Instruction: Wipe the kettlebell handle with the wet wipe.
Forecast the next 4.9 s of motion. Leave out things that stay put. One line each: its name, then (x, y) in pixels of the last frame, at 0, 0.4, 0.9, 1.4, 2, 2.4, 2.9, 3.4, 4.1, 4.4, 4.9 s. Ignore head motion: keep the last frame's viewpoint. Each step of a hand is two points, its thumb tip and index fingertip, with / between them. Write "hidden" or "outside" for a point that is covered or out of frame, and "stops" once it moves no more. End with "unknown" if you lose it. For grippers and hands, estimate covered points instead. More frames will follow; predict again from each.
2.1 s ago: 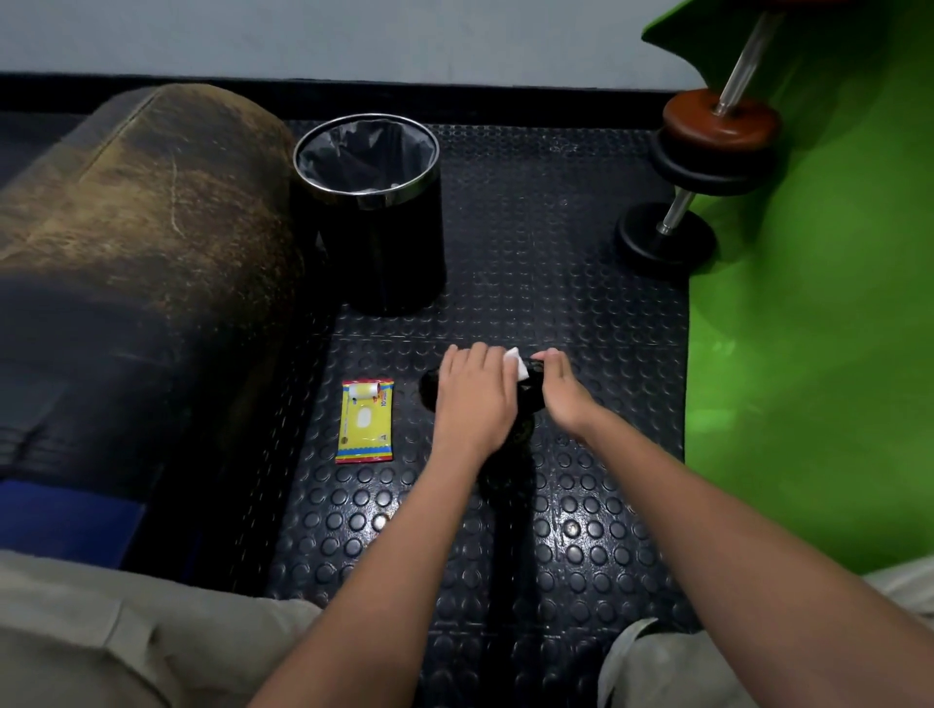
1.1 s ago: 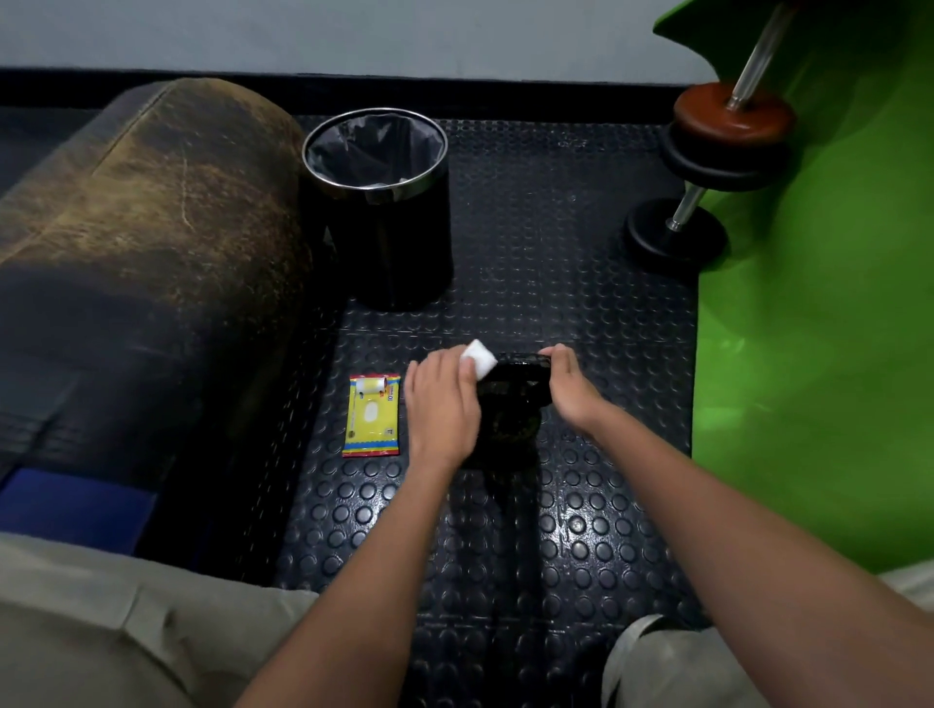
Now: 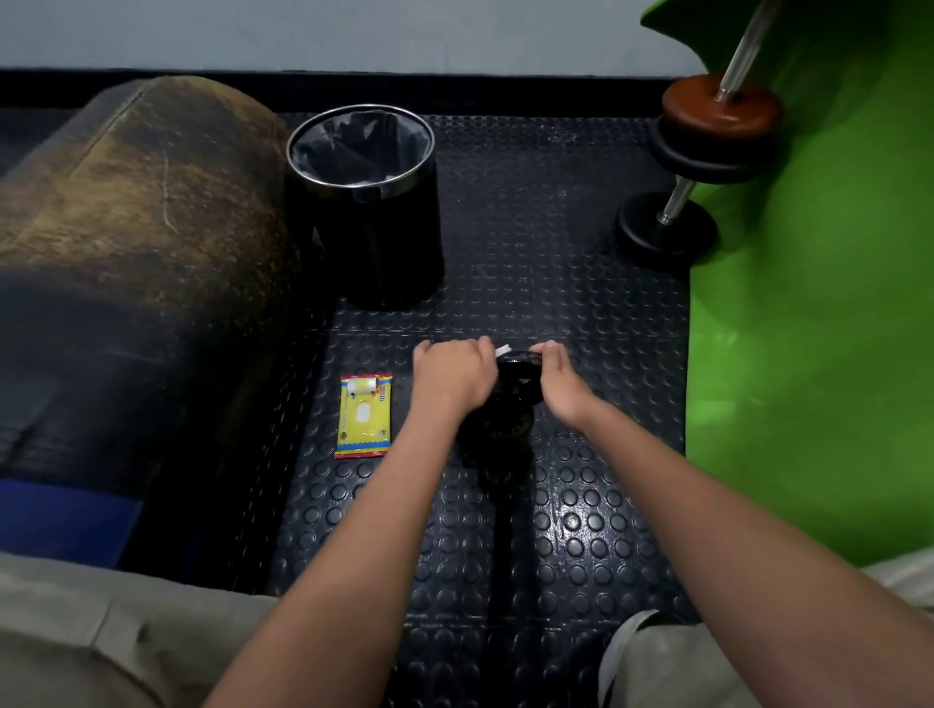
white wet wipe: (502, 350) (466, 359) (462, 349) (506, 360) (502, 366) (481, 366) (457, 367) (443, 365) (427, 364) (443, 372) (470, 386)
left hand: (478, 340)/(476, 366) (448, 361)/(456, 363) (439, 349)/(450, 376) (494, 373)/(491, 339) (491, 358)/(494, 358) (458, 340)/(463, 362) (442, 346)/(452, 378) (475, 339)/(473, 365) (420, 356)/(437, 375) (468, 343)/(468, 364) (475, 338)/(462, 354)

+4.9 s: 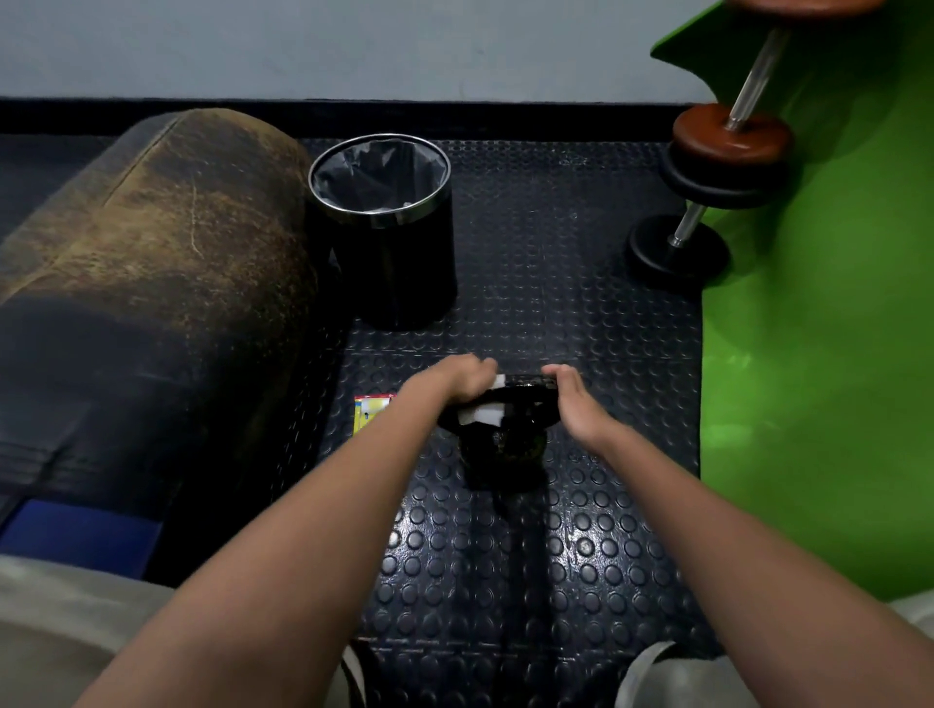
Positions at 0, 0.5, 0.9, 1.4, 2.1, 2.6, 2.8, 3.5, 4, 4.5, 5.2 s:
white wet wipe: (483, 409) (505, 406) (503, 414) (477, 413) (499, 422) (520, 395) (499, 392) (520, 390) (498, 394) (474, 390) (487, 387)
left hand: (488, 362)/(476, 376) (508, 362)/(493, 377) (518, 368)/(506, 391) (484, 365)/(469, 382) (500, 377)/(498, 390) (506, 368)/(501, 387) (485, 369)/(480, 390) (510, 369)/(500, 395) (498, 359)/(481, 387) (468, 356)/(462, 408) (485, 361)/(471, 393)
right hand: (563, 365)/(540, 369) (560, 369)/(541, 377) (558, 372)/(546, 383) (558, 366)/(545, 375) (570, 381)/(572, 390) (561, 370)/(565, 385) (561, 369)/(571, 377) (564, 369)/(570, 374) (563, 365)/(567, 370) stops

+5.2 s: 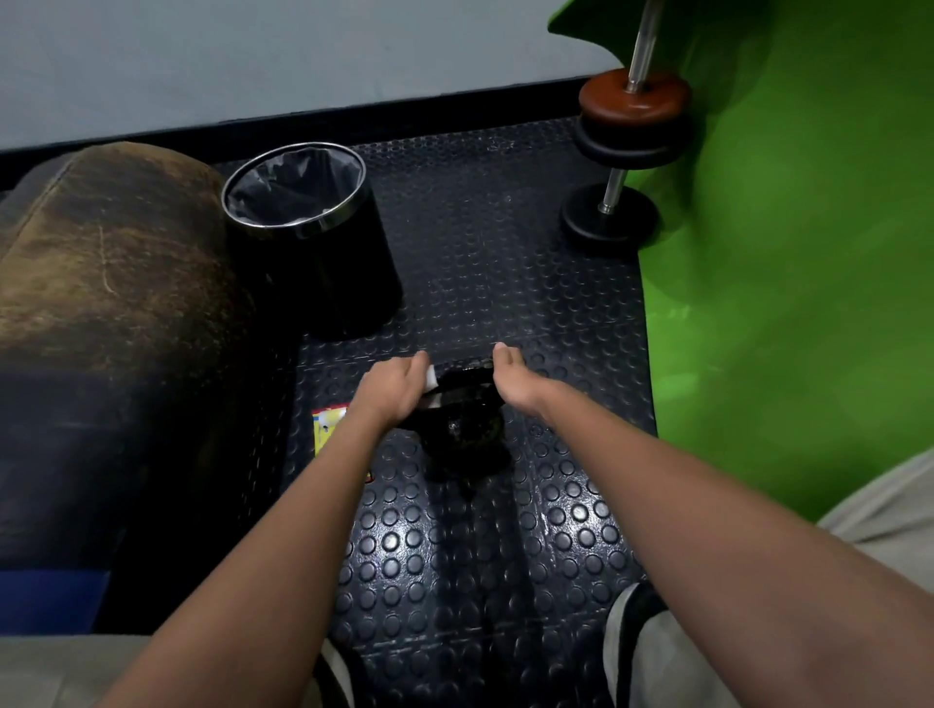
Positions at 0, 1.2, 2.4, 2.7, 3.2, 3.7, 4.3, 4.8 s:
white wet wipe: (430, 378) (448, 377) (426, 379) (421, 379) (449, 367) (418, 379) (401, 381) (467, 370)
left hand: (423, 352)/(417, 386) (433, 348)/(435, 378) (452, 350)/(443, 370) (405, 358)/(416, 391) (455, 356)/(441, 369) (401, 358)/(414, 392) (384, 375)/(404, 401) (460, 373)/(459, 373)

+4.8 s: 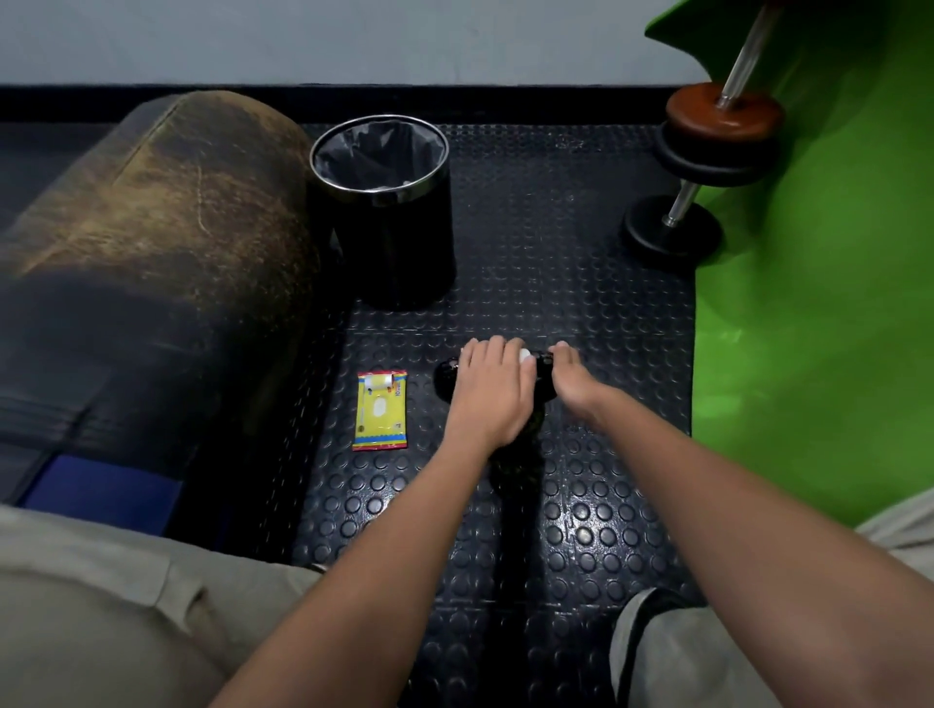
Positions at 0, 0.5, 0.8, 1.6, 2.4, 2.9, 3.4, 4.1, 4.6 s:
white wet wipe: (525, 355) (476, 348) (519, 357) (528, 355) (523, 350) (463, 350) (535, 356) (537, 349) (461, 345)
left hand: (520, 356)/(516, 357) (456, 342)/(462, 360) (499, 351)/(501, 347) (520, 356)/(511, 351) (505, 346)/(504, 357) (444, 346)/(457, 372) (517, 354)/(515, 347) (515, 349)/(511, 358) (445, 348)/(458, 374)

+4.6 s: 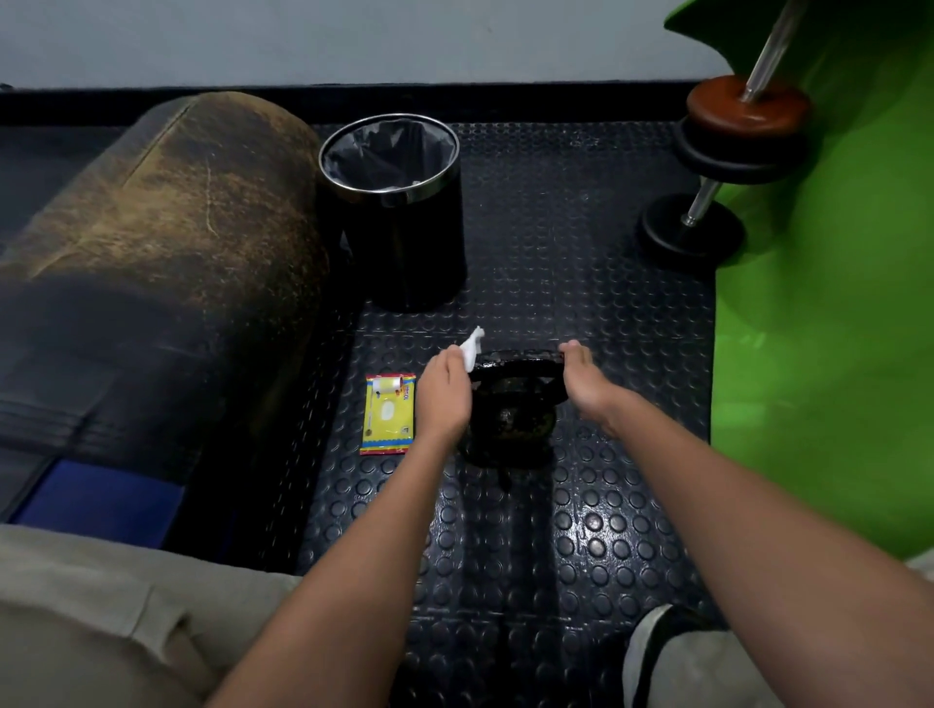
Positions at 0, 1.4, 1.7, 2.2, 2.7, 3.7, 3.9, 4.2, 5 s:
white wet wipe: (470, 349) (540, 360) (467, 355) (501, 348) (482, 366) (500, 346) (545, 353) (474, 357) (522, 355)
left hand: (453, 352)/(466, 380) (515, 367)/(516, 343) (450, 364)/(466, 370) (483, 340)/(489, 371) (462, 335)/(464, 372) (480, 343)/(483, 366) (528, 354)/(522, 363) (459, 359)/(471, 370) (501, 356)/(500, 357)

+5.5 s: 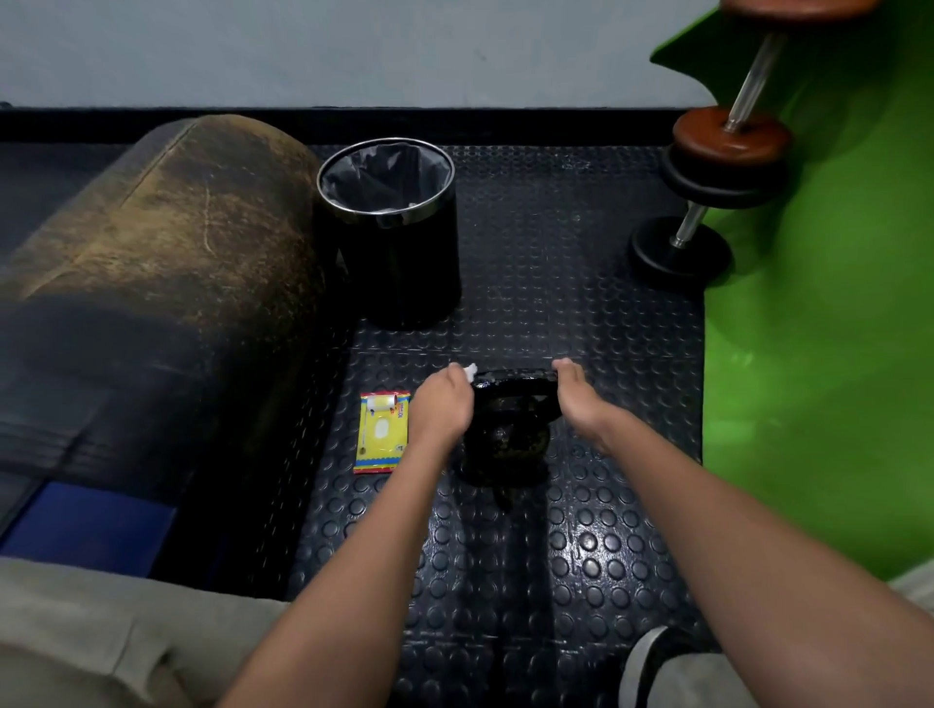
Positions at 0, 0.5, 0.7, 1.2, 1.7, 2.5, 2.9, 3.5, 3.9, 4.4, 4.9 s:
white wet wipe: (468, 372) (483, 372) (439, 380) (465, 374) (431, 382) (462, 395) (472, 391) (507, 393) (516, 391) (486, 393) (477, 396)
left hand: (452, 370)/(461, 390) (463, 378)/(472, 389) (429, 386)/(444, 395) (449, 379)/(465, 393) (456, 384)/(462, 368) (436, 391)/(463, 384) (439, 386)/(466, 378) (440, 388)/(494, 379) (447, 377)/(519, 372) (421, 382)/(488, 365) (410, 392)/(468, 376)

